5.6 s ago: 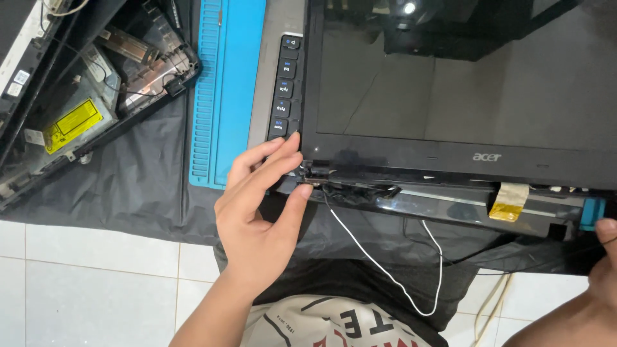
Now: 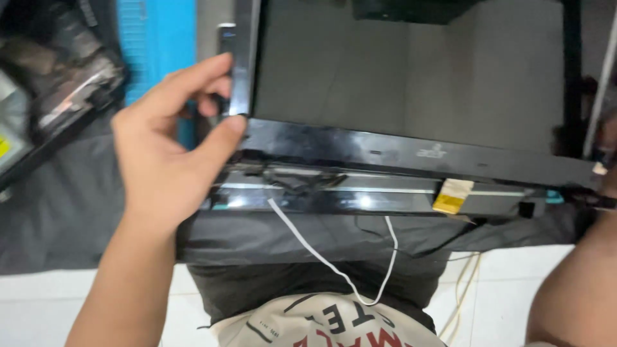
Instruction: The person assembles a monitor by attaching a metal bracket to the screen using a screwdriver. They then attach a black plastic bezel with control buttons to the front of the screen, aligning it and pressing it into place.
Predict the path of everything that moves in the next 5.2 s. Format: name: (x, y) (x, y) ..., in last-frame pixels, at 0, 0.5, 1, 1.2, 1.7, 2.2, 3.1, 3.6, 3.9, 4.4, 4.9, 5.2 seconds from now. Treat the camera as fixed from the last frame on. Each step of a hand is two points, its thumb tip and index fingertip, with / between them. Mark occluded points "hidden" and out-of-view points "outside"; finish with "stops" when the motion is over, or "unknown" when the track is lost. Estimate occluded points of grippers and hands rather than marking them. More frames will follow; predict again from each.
black Acer screen bezel: (410, 150) (404, 164) (390, 160) (288, 148) (280, 135) (292, 149) (282, 144) (336, 131) (369, 137) (301, 136) (304, 130) (308, 127)
laptop screen panel: (419, 63) (419, 63) (419, 63) (419, 63) (419, 63) (419, 63) (419, 63) (419, 63) (419, 63) (388, 69) (397, 70) (397, 70)
thin white wire: (333, 268) (333, 268) (333, 268) (333, 268) (333, 268) (333, 268) (333, 268) (333, 268) (333, 268) (333, 268) (348, 249) (330, 248)
black display cable: (304, 183) (304, 183) (304, 183) (304, 183) (319, 175) (312, 189) (298, 180) (284, 176) (282, 178) (298, 170) (308, 166) (311, 159)
left hand: (240, 122)/(227, 63) (247, 119)/(233, 65) (249, 129)/(224, 62) (250, 131)/(242, 105) (238, 186)/(249, 143) (268, 194)/(251, 136) (253, 178)/(256, 168) (256, 168)/(260, 155) (260, 169)/(258, 157) (295, 204)/(259, 197) (295, 175)/(276, 183) (281, 176)/(290, 155)

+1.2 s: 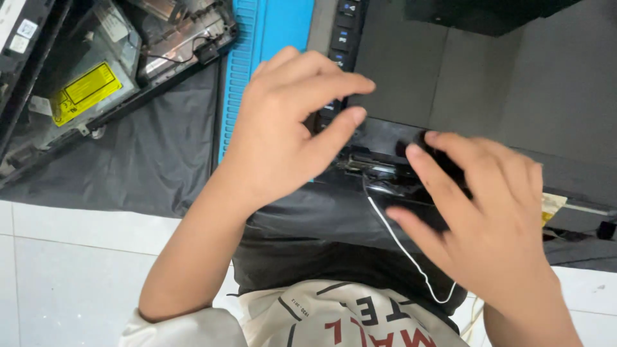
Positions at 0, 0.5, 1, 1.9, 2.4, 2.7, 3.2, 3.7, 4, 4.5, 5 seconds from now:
black Acer screen bezel: (395, 137) (392, 121) (389, 138) (381, 132) (453, 128) (492, 141) (400, 127) (412, 122) (417, 119) (419, 119) (414, 115)
laptop screen panel: (501, 72) (501, 72) (501, 72) (501, 72) (501, 72) (501, 72) (470, 77) (483, 79) stops
thin white wire: (416, 265) (416, 265) (416, 265) (416, 265) (416, 265) (416, 265) (416, 265) (420, 249) (402, 245) (401, 247) (399, 253)
black display cable: (390, 187) (401, 170) (400, 183) (388, 172) (380, 165) (378, 166) (400, 161) (404, 159) (406, 152) stops
left hand: (355, 112)/(363, 84) (326, 165)/(357, 124) (353, 179)/(357, 117) (347, 160)/(356, 151) (353, 151)/(361, 138) (358, 153)/(362, 140) (389, 195)/(357, 181) (385, 165)/(369, 170) (369, 164)/(387, 145) (379, 149)/(392, 145) (373, 149)/(388, 142)
right hand: (401, 204)/(424, 151) (404, 170)/(408, 150) (375, 171)/(408, 121) (380, 174)/(397, 128) (385, 170)/(391, 157) (381, 180)/(387, 164) (419, 157)/(436, 112) (431, 149)/(444, 120) (436, 149)/(453, 121) (432, 146)/(456, 115) (424, 145)/(448, 112)

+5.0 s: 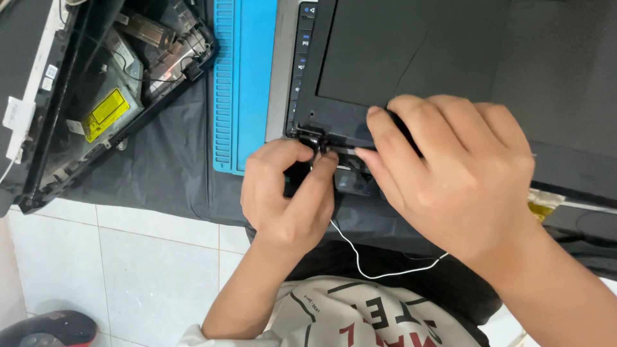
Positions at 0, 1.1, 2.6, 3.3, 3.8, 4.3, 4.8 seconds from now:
black Acer screen bezel: (349, 121) (467, 153) (482, 174) (500, 166) (504, 162) (475, 153) (476, 151)
laptop screen panel: (477, 53) (436, 51) (439, 28) (463, 33) (458, 28) (455, 35) (459, 33)
thin white wire: (358, 258) (340, 260) (331, 246) (344, 242) stops
left hand: (325, 156)/(329, 150) (312, 169)/(309, 163) (287, 148)/(293, 137) (301, 159)/(298, 155) (293, 127)/(294, 93) (286, 135)/(277, 106) (281, 149)/(283, 117)
right hand: (368, 149)/(380, 115) (308, 153)/(301, 126) (341, 140)/(324, 104) (341, 136)/(324, 103) (352, 153)/(344, 145) (341, 158)/(331, 142) (336, 176)/(326, 127)

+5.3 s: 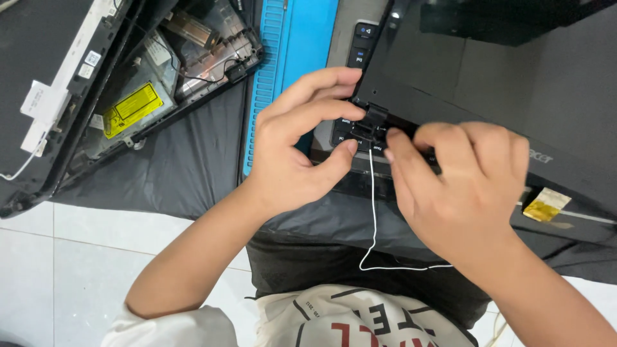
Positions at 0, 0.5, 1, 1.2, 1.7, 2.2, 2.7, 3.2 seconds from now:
black Acer screen bezel: (535, 156) (510, 144) (510, 144) (510, 145) (515, 148) (516, 147) (537, 161) (560, 165)
laptop screen panel: (516, 58) (503, 58) (503, 62) (506, 64) (508, 69) (512, 71) (548, 86) (574, 90)
thin white wire: (373, 243) (355, 235) (388, 225) stops
left hand: (349, 143)/(355, 117) (361, 150)/(359, 121) (363, 152)/(371, 106) (366, 153)/(371, 108) (370, 151)/(372, 108) (357, 141)/(381, 114) (375, 141)/(397, 115) (391, 139)/(410, 118)
right hand: (392, 151)/(394, 133) (384, 153)/(390, 129) (396, 153)/(393, 132) (396, 155)/(388, 132) (404, 155)/(387, 130) (398, 171)/(391, 139) (373, 216)/(385, 163) (479, 204)/(495, 174)

